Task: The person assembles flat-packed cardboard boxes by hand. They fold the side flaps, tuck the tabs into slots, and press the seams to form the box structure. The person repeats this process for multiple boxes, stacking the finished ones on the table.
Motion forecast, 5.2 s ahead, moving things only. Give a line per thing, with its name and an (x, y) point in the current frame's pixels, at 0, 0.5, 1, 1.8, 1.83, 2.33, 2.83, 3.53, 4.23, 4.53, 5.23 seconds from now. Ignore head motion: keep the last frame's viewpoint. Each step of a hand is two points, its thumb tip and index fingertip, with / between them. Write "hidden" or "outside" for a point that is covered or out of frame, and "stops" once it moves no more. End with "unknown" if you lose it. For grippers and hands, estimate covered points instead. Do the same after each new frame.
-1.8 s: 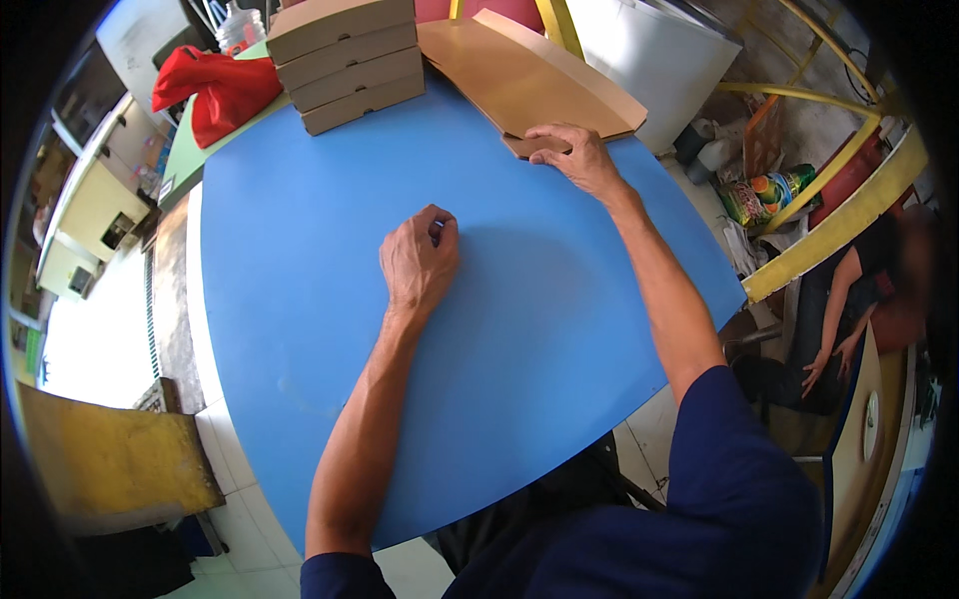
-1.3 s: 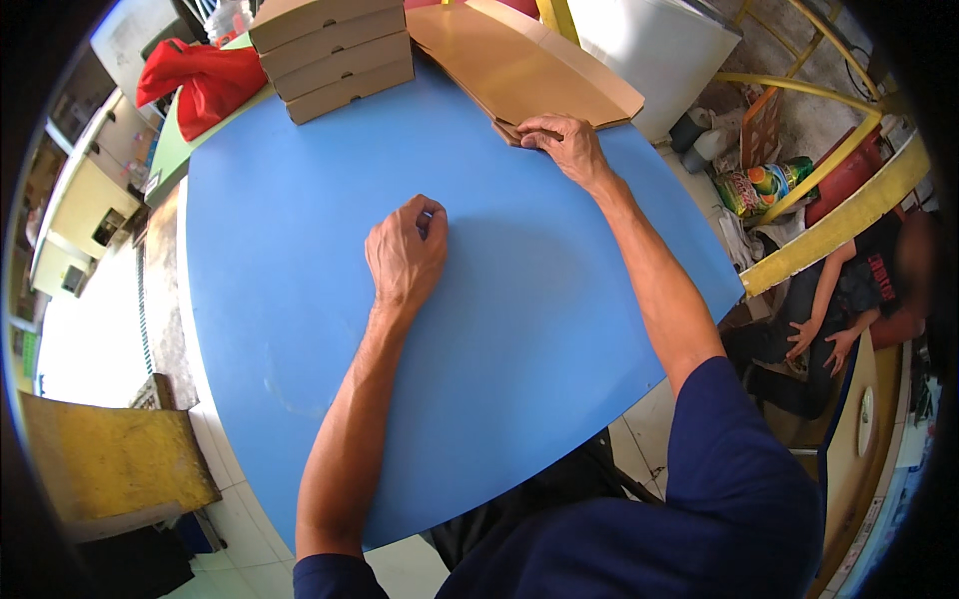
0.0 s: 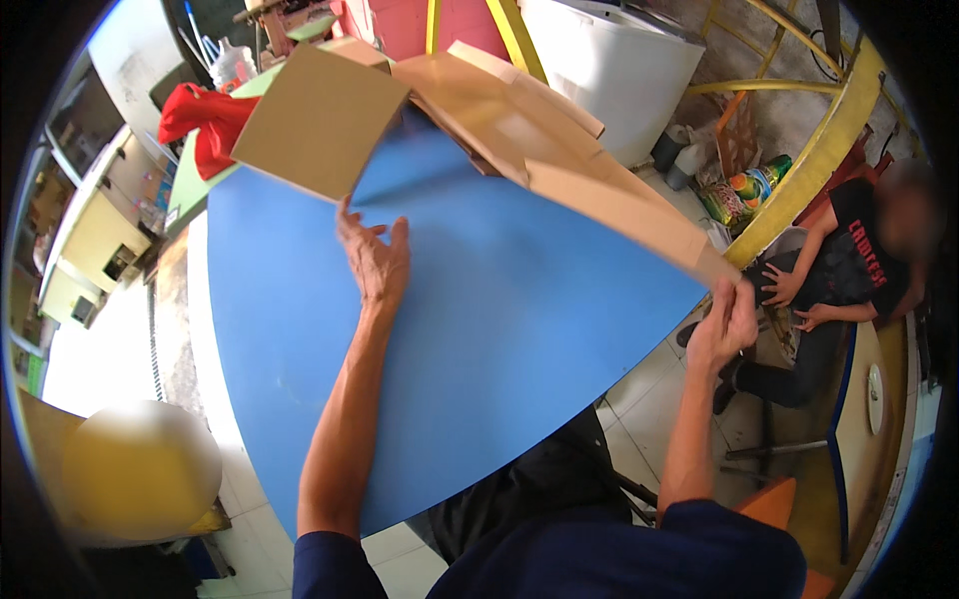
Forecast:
flat brown cardboard box blank: (551, 153) (556, 167) (557, 153) (565, 154) (568, 154) (570, 225) (591, 372) (730, 348) (666, 370) (636, 360) (521, 339)
closed brown cardboard box: (321, 123) (337, 169) (301, 59) (320, 55) stops
left hand: (391, 217)/(351, 204) (263, 172)/(275, 172) (271, 59)/(262, 78) (374, 126)/(365, 117) (390, 141)/(386, 123) (456, 241)/(471, 240) (534, 286)/(541, 174) (709, 69)/(706, 43) (596, 153)/(575, 142) (546, 144)/(528, 146) (226, 113)/(236, 104)
right hand: (722, 278)/(720, 274) (623, 320)/(620, 311) (624, 321)/(621, 313) (622, 322)/(619, 313) (623, 322)/(619, 313) (709, 346)/(698, 333) (719, 274)/(718, 242) (835, 172)/(838, 146) (644, 174)/(641, 138) (567, 145)/(558, 128) (825, 117)/(815, 67)

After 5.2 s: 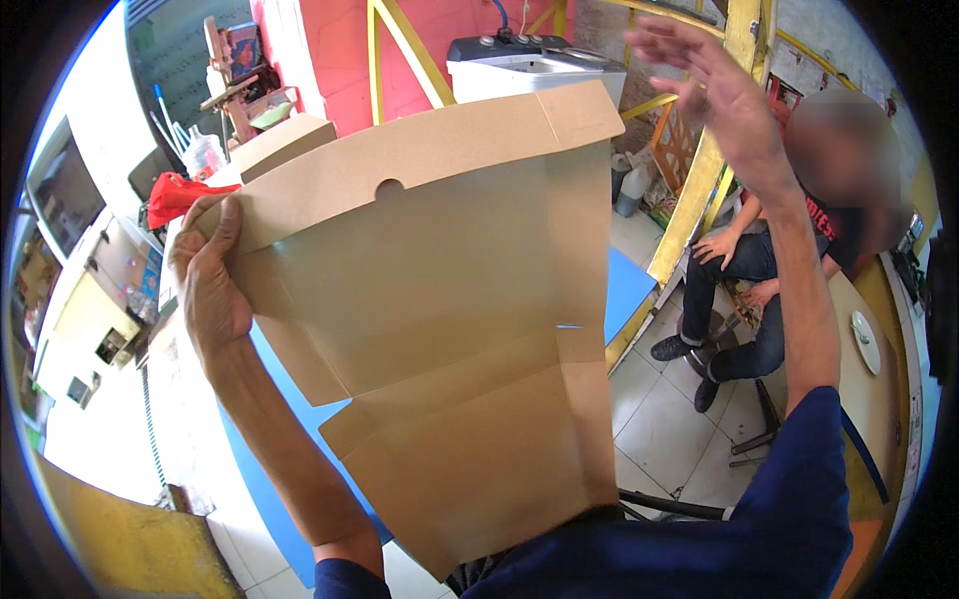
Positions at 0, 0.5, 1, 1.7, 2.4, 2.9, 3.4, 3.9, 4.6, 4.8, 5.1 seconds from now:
flat brown cardboard box blank: (457, 352) (491, 320) (516, 291) (478, 325) (499, 296) (503, 377) (465, 324) (498, 345) (506, 363) (508, 369) (499, 374)
left hand: (223, 203)/(229, 196) (261, 206)/(283, 172) (391, 319)/(397, 233) (298, 173)/(285, 153) (353, 161)/(379, 189) (362, 172)/(381, 212) (267, 161)/(313, 175) (336, 222)/(368, 238) (368, 242)/(391, 240) (370, 250)/(395, 248) (361, 272)/(382, 268)
right hand: (655, 98)/(636, 60) (584, 79)/(581, 54) (562, 68)/(559, 37) (671, 34)/(569, 7) (558, 48)/(550, 22) (378, 301)/(385, 245) (618, 108)/(600, 101) (558, 167)/(520, 176) (573, 180)/(547, 185) (571, 187)/(546, 192) (543, 234)/(523, 238)

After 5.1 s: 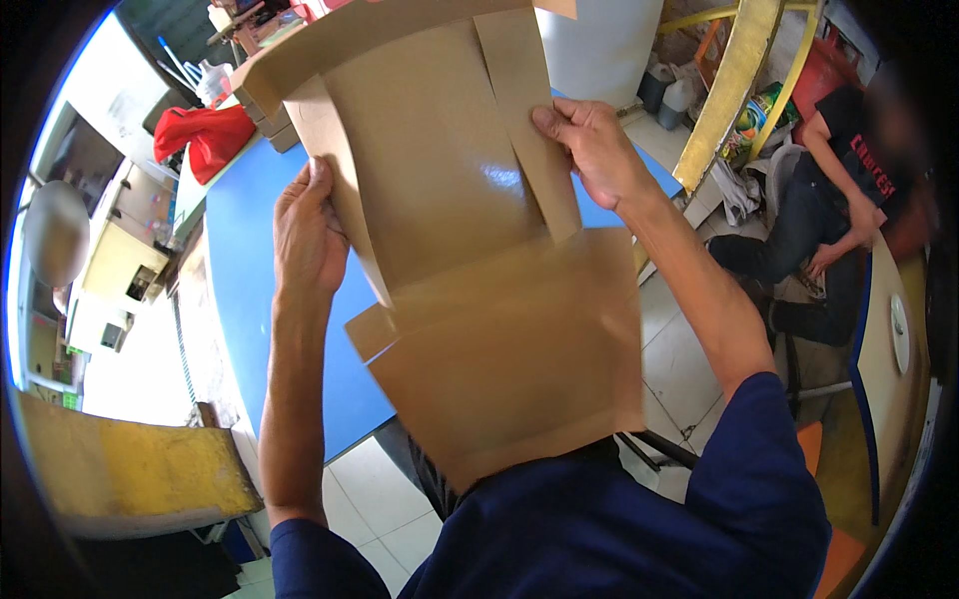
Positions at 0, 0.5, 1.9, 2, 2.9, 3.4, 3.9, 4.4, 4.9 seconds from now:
flat brown cardboard box blank: (477, 267) (478, 256) (478, 253) (473, 256) (459, 281) (430, 283) (430, 286) (433, 302) (438, 290)
left hand: (324, 159)/(350, 153) (379, 222)/(395, 225) (393, 252)/(410, 268) (389, 254)/(409, 271) (375, 337)/(401, 341) (401, 393)/(422, 408) (419, 421)/(433, 422) (394, 426)/(444, 424) (415, 424)/(439, 441)
right hand: (533, 110)/(514, 117) (542, 159)/(527, 155) (557, 223)/(543, 228) (552, 226)/(542, 231) (553, 282)/(545, 299) (545, 301)/(532, 314) (556, 360)/(547, 336) (581, 353)/(569, 325) (609, 316)/(574, 343)

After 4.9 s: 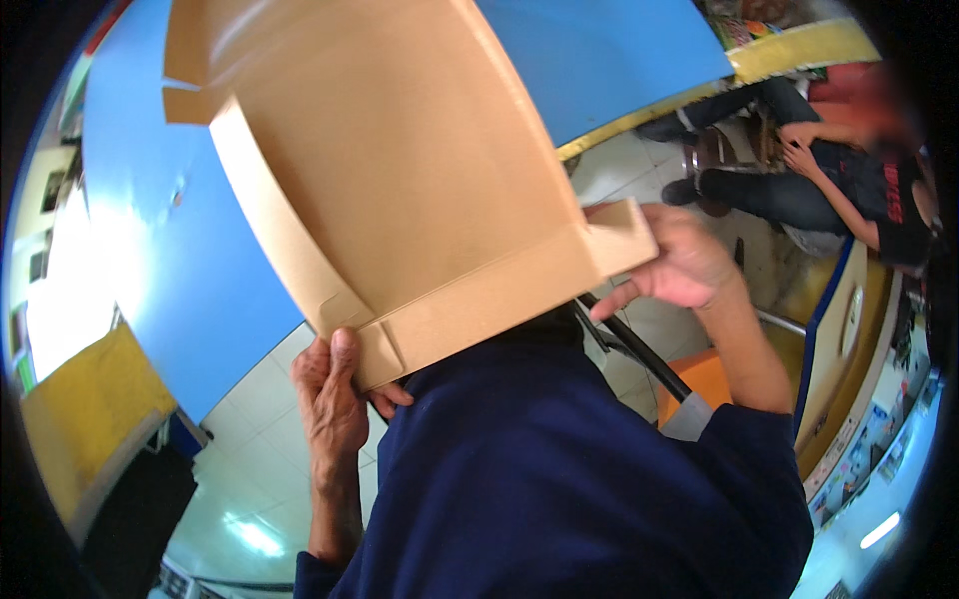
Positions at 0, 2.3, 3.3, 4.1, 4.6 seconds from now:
flat brown cardboard box blank: (375, 112) hidden (702, 51) (734, 35) (689, 38)

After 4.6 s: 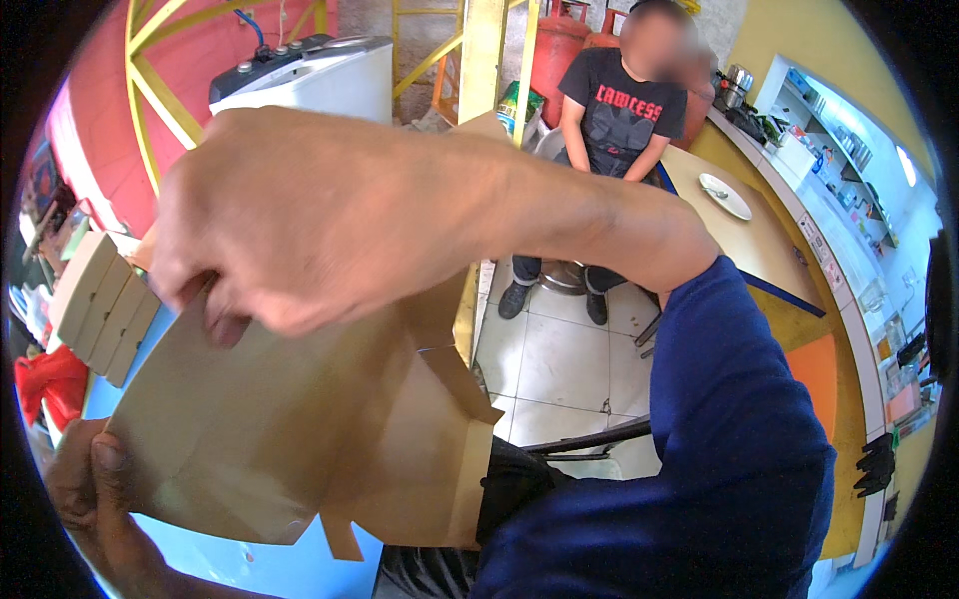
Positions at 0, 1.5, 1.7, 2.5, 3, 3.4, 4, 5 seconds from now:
flat brown cardboard box blank: (337, 412) (279, 420) (274, 413) (281, 376) (291, 375) (288, 377) (270, 409) (267, 486)
left hand: (100, 431)/(117, 450) (384, 424)/(380, 414) (391, 400)/(380, 386) (417, 341)/(401, 357) (406, 330)/(395, 343) (415, 330)/(408, 341) (404, 347)/(399, 344) (444, 519)/(439, 515)
right hand: (231, 326)/(222, 307) (458, 389)/(443, 372) (434, 353)/(419, 339) (395, 360)/(416, 332) (421, 361)/(427, 337) (421, 356)/(426, 328) (468, 303)/(465, 292) (381, 467)/(383, 451)

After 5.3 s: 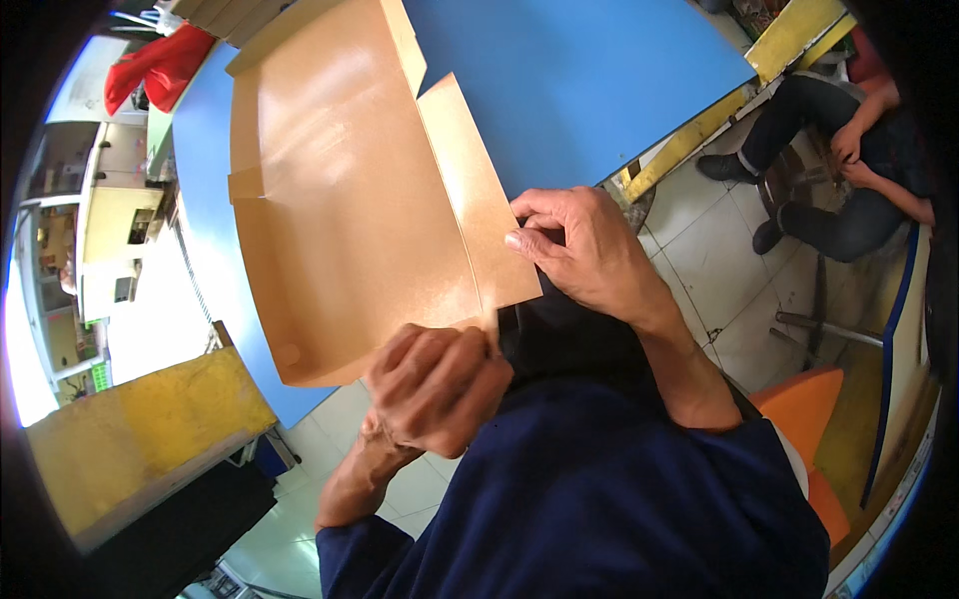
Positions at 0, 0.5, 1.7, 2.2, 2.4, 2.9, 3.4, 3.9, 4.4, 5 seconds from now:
flat brown cardboard box blank: (352, 172) (336, 195) (361, 170) (334, 171) (324, 171) (308, 232) (359, 160) (382, 116) (438, 93) (427, 95)
left hand: (478, 356)/(474, 373) (446, 292)/(435, 323) (448, 287)/(442, 278) (439, 281)/(438, 275) (395, 269)/(400, 261) (258, 423)/(257, 413) (510, 286)/(531, 217) (584, 162)/(598, 135) (674, 130)/(643, 134) (640, 110)/(613, 119)
right hand: (515, 234)/(524, 222) (481, 294)/(477, 247) (458, 288)/(460, 226) (438, 286)/(441, 215) (437, 290)/(438, 207) (582, 122)/(544, 72) (629, 210)/(615, 189) (660, 152)/(664, 95) (618, 141)/(657, 118) (646, 147)/(667, 127)

